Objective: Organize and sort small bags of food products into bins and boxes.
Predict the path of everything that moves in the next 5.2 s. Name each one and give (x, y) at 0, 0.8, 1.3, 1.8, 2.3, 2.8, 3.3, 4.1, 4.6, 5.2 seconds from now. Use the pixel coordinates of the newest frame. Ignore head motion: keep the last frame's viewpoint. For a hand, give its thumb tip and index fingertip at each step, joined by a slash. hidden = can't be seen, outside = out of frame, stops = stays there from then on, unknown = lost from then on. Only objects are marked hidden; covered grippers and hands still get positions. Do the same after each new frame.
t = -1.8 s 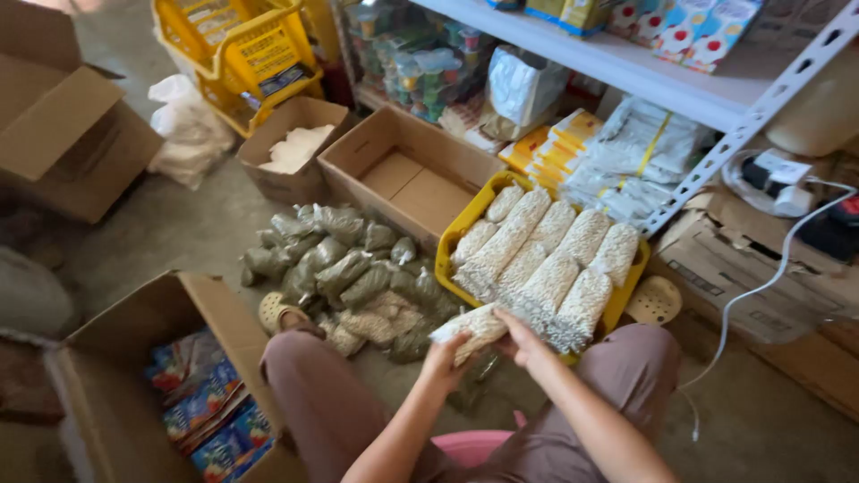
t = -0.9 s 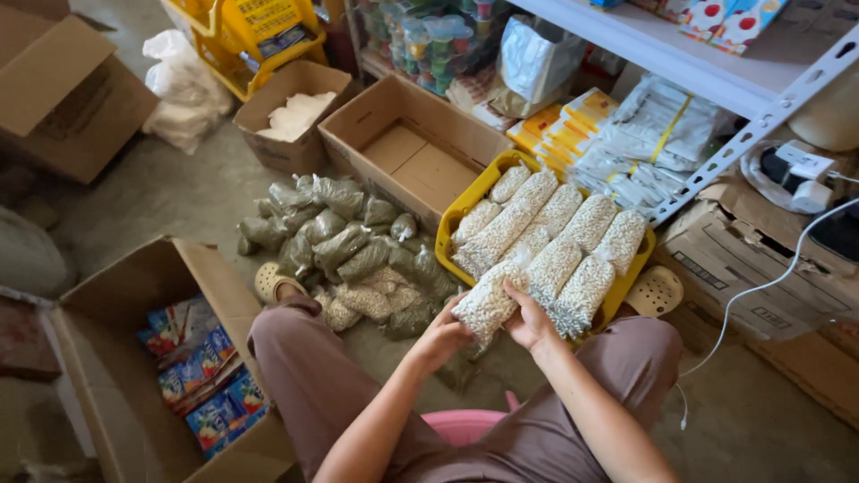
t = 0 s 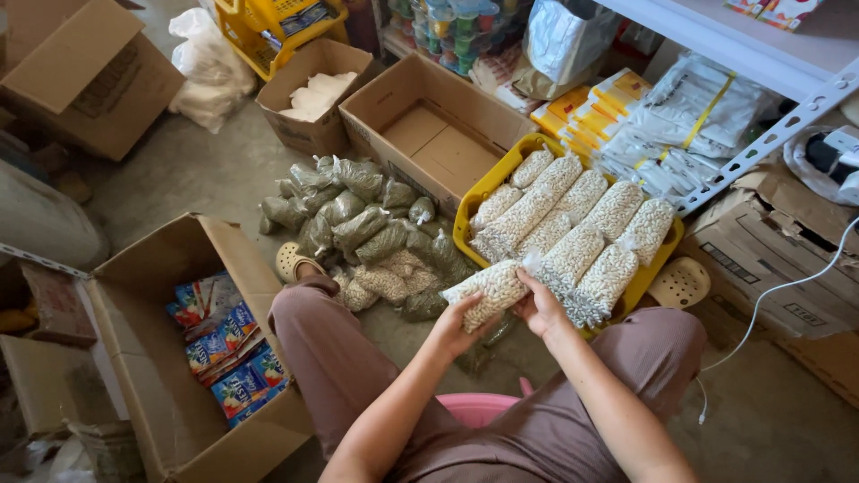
clear bag of white beans: (486, 293) (515, 296) (521, 271) (557, 234) (557, 226) (546, 240) stops
clear bag of white beans: (380, 280) (380, 280) (380, 280) (380, 280) (380, 280) (380, 280) (376, 307) (469, 279) (508, 296) (492, 303)
left hand: (477, 296)/(486, 292) (486, 336)/(519, 309) (493, 294)/(486, 275) (536, 265)/(524, 263) (547, 267)/(521, 253) (514, 291)/(506, 289) (398, 317)/(369, 340) (464, 303)/(473, 297) (487, 310)/(502, 293) (475, 307)/(483, 298)
right hand: (521, 271)/(511, 269) (521, 274)/(503, 275) (538, 254)/(531, 251) (569, 231)/(572, 227) (564, 231)/(580, 208) (537, 251)/(558, 223) (502, 273)/(514, 242) (510, 281)/(498, 284) (523, 265)/(514, 262) (517, 265)/(507, 264)

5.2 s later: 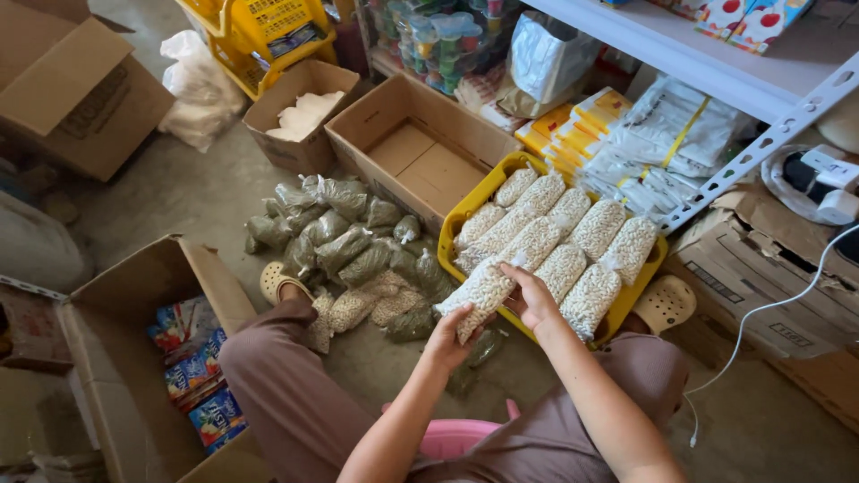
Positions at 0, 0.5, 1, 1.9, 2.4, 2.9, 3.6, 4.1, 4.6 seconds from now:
clear bag of white beans: (478, 297) (495, 295) (499, 286) (493, 294) (487, 297) (489, 295) (521, 281) (557, 252) (575, 237)
left hand: (467, 305)/(475, 297) (492, 319)/(497, 289) (472, 311)/(470, 282) (471, 299)/(480, 291) (476, 304)/(482, 293) (476, 303)/(480, 293) (501, 299)/(500, 291) (540, 273)/(537, 273) (562, 267)/(537, 254)
right hand: (505, 265)/(497, 264) (518, 255)/(494, 267) (531, 255)/(507, 253) (517, 268)/(508, 264) (514, 270)/(505, 270) (508, 280)/(504, 274) (545, 262)/(539, 264) (574, 241)/(578, 234) (587, 228)/(606, 213)

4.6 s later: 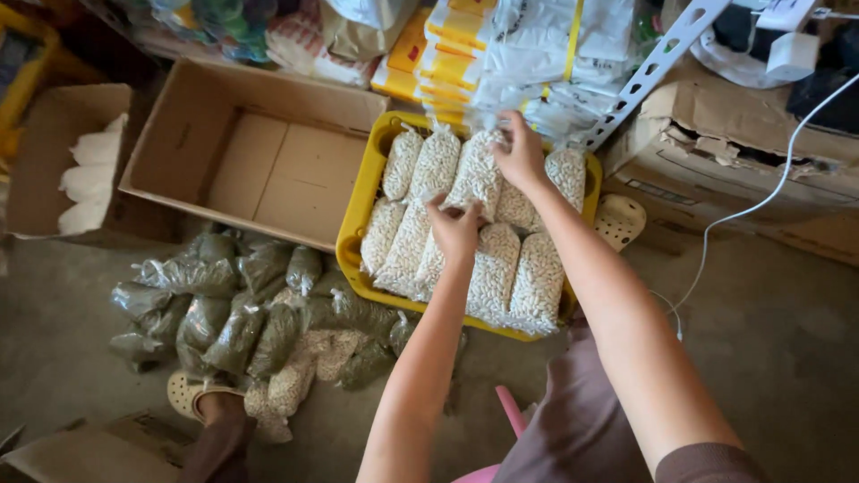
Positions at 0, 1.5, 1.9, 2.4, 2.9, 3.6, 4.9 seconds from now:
clear bag of white beans: (290, 385) (290, 385) (290, 385) (290, 385) (293, 366) (384, 360) outside
left hand: (479, 204)/(448, 197) (482, 240)/(468, 209) (371, 338)/(342, 341) (331, 374)/(290, 361) (358, 354)/(345, 356) (437, 339)/(406, 309) (434, 362)/(421, 341)
right hand: (489, 143)/(502, 117) (457, 200)/(468, 150) (435, 200)/(445, 153) (410, 298)/(395, 248) (427, 327)/(407, 292) (430, 290)/(430, 278) (462, 337)/(444, 284)

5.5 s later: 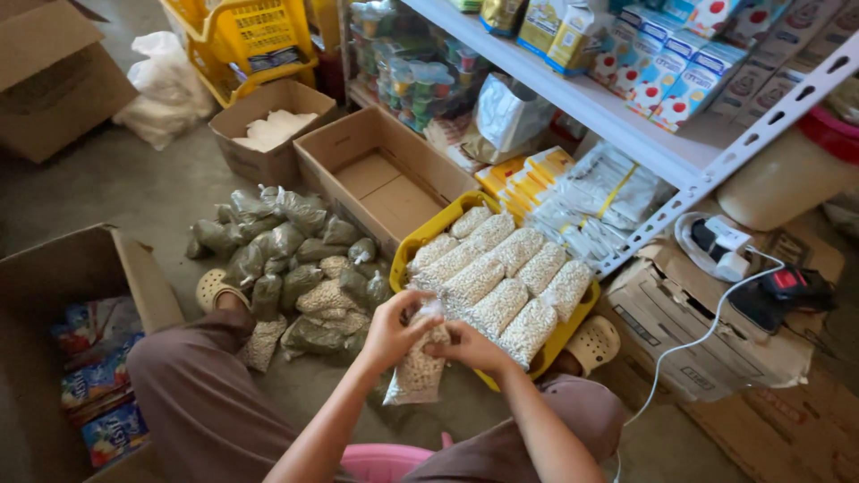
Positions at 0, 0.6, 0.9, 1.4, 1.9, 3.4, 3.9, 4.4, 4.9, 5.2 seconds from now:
clear bag of white beans: (419, 360) (436, 310) (432, 316) (435, 320) (438, 314) (471, 257) (469, 246) stops
clear bag of white beans: (263, 342) (263, 342) (263, 342) (263, 342) (263, 342) (263, 342) (263, 342) (293, 341) (352, 277) (443, 275)
left hand: (439, 319)/(431, 296) (431, 320)/(428, 316) (426, 314)/(428, 314) (428, 325)/(426, 319) (426, 319)/(427, 315) (482, 284)/(460, 288) (317, 338)/(299, 338) (306, 355)/(287, 361) (369, 293)/(354, 289) (443, 303)/(433, 282)
right hand: (429, 355)/(419, 339) (463, 296)/(452, 289) (452, 302)/(442, 301) (459, 303)/(454, 304) (460, 297)/(454, 299) (481, 264)/(490, 243) (473, 259)/(481, 239) (445, 276)/(456, 254) (409, 312)/(412, 298) (457, 272)/(449, 276)

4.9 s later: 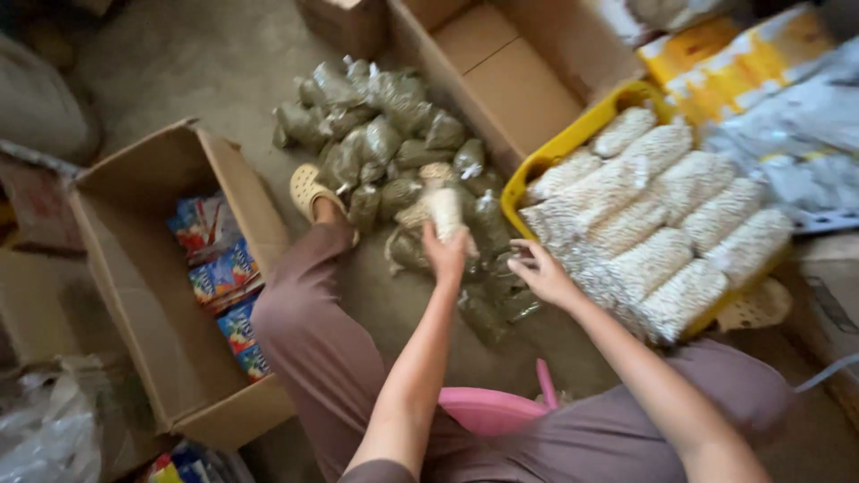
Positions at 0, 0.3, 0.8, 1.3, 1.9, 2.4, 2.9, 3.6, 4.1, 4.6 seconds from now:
clear bag of white beans: (444, 215) (571, 245) (597, 251) (601, 246) (601, 254) (609, 248) (654, 194) (687, 159) (701, 149) (692, 141)
left hand: (461, 229)/(443, 220) (560, 270)/(547, 237) (582, 251)/(576, 254) (585, 261)/(577, 256) (578, 267)/(577, 261) (580, 259)/(579, 258) (610, 210)/(597, 203) (645, 181)/(627, 167) (645, 210)/(640, 177) (643, 207)/(641, 169)
right hand: (509, 264)/(513, 242) (585, 231)/(569, 228) (622, 224)/(601, 220) (629, 216)/(604, 218) (621, 220)/(600, 220) (613, 233)/(614, 217) (664, 183)/(667, 175) (692, 178)/(705, 153) (651, 174)/(684, 145) (641, 186)/(663, 160)

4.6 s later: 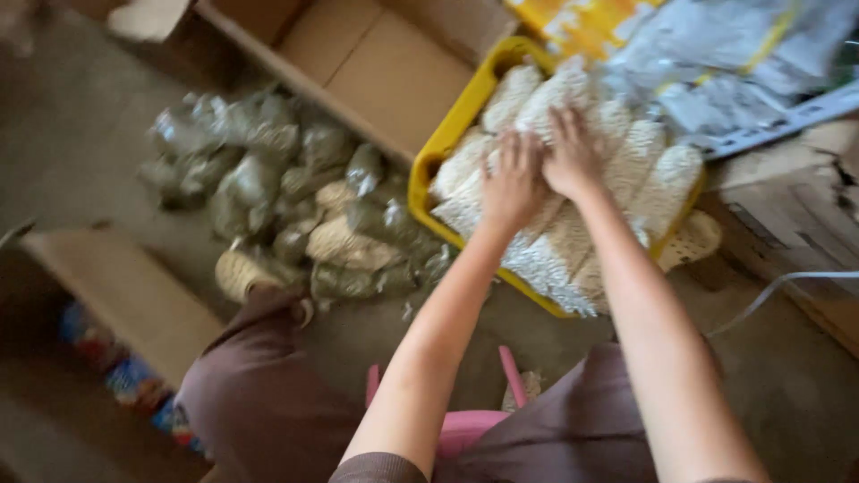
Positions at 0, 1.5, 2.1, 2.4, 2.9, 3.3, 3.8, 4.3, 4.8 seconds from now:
clear bag of white beans: (340, 241) (435, 237) (478, 234) (475, 238) (465, 242) (487, 250) (492, 218) (481, 158) (475, 150)
left hand: (540, 173)/(527, 133) (422, 230)/(426, 203) (474, 259)/(460, 227) (460, 249)/(459, 230) (447, 248)/(458, 228) (468, 286)/(503, 254) (450, 236)/(464, 221) (457, 182)/(463, 190) (458, 170)/(427, 173)
right hand: (536, 146)/(551, 112) (453, 268)/(460, 209) (490, 220)/(483, 189) (511, 186)/(495, 176) (498, 197)/(491, 189) (497, 200)/(478, 202) (525, 179)/(505, 175) (501, 132)/(523, 97) (504, 122)/(491, 97)

